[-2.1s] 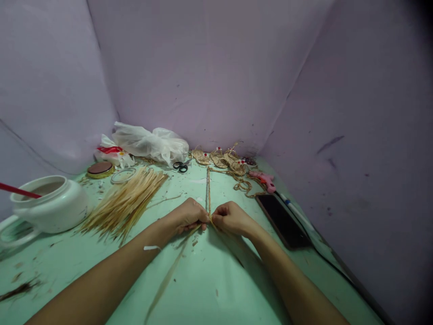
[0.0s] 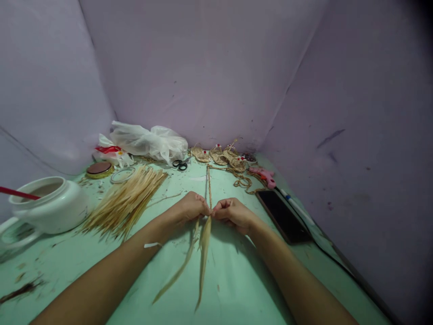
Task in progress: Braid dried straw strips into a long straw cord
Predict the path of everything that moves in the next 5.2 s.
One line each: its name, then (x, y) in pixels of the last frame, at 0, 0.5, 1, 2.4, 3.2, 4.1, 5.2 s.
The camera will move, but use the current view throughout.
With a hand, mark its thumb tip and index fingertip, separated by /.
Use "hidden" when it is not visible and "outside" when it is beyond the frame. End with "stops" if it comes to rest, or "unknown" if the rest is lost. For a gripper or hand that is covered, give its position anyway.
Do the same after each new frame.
left hand: (209, 214)/(207, 215) (205, 219)/(201, 222) (211, 224)/(212, 226) (212, 223)/(209, 223) (206, 225)/(204, 230) (210, 216)/(212, 222) (208, 224)/(208, 226)
right hand: (213, 217)/(216, 215) (211, 217)/(211, 216) (210, 219)/(209, 215) (213, 231)/(216, 236) (214, 221)/(216, 222) (210, 218)/(213, 222) (211, 235)/(207, 241)

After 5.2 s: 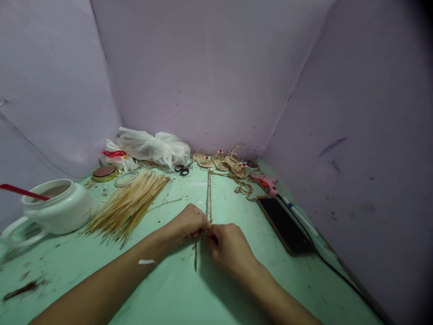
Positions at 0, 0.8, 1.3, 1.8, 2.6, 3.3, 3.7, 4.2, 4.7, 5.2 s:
single dried straw strip: hidden hidden hidden (152, 195) (175, 235) (179, 241) (182, 265) (177, 264) (187, 270) (185, 272)
right hand: (210, 242)/(207, 248) (209, 226)/(214, 231) (208, 226)/(214, 231) (209, 226)/(214, 231) stops

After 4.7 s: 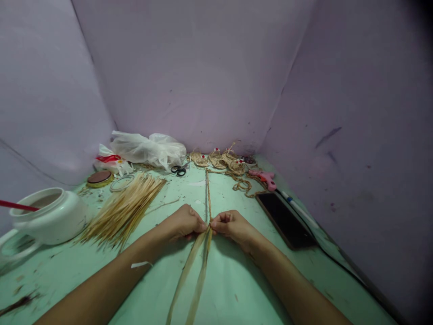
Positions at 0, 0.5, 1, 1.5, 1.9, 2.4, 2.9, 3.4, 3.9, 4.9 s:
left hand: (207, 229)/(204, 234) (209, 228)/(208, 235) (207, 229)/(208, 233) (214, 229)/(210, 224) (212, 227)/(209, 230) (212, 225)/(205, 229) (211, 228)/(209, 230) (210, 229)/(208, 229) (210, 231)/(209, 233) unknown
right hand: (209, 225)/(214, 231) (209, 225)/(213, 229) (209, 226)/(212, 231) (213, 226)/(214, 227) (209, 223)/(215, 231) (212, 228)/(213, 228) (212, 230)/(216, 228) (214, 239)/(211, 245) (211, 220)/(214, 224) (206, 227)/(208, 230)

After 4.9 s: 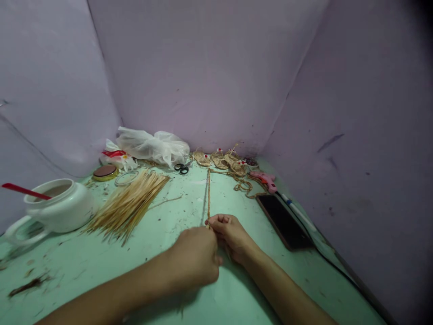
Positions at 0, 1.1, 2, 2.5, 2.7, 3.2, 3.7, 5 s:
right hand: (207, 223)/(210, 226) (212, 244)/(208, 251) (212, 233)/(213, 234) (207, 228)/(209, 231) (208, 230)/(211, 236) (216, 233)/(212, 236) (211, 249)/(209, 252) (211, 237)/(213, 236)

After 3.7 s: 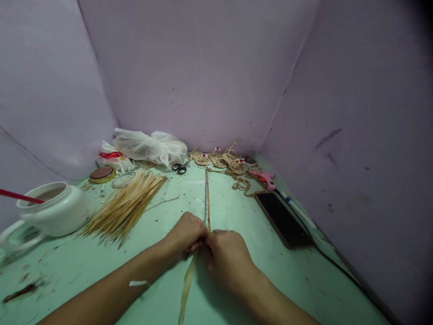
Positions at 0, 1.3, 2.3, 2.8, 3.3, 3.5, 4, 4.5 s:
left hand: (204, 237)/(206, 241) (206, 230)/(205, 236) (205, 240)/(206, 244) (205, 241)/(205, 243) (199, 240)/(197, 247) (204, 246)/(203, 254) (210, 237)/(207, 243) (202, 246)/(204, 249)
right hand: (209, 250)/(207, 253) (208, 238)/(210, 236) (208, 254)/(207, 262) (206, 238)/(209, 243) (206, 237)/(205, 242) (204, 236)/(202, 239) (202, 240)/(204, 245) (212, 245)/(209, 250)

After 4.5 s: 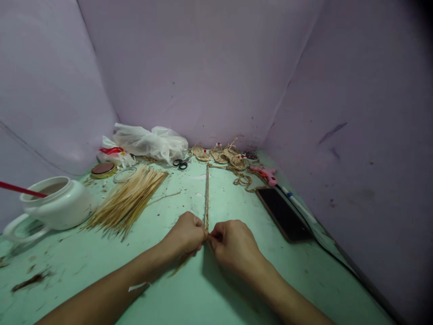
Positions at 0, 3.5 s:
braided straw cord: (208, 197) (224, 196)
right hand: (213, 238)/(211, 243) (206, 164)/(209, 167)

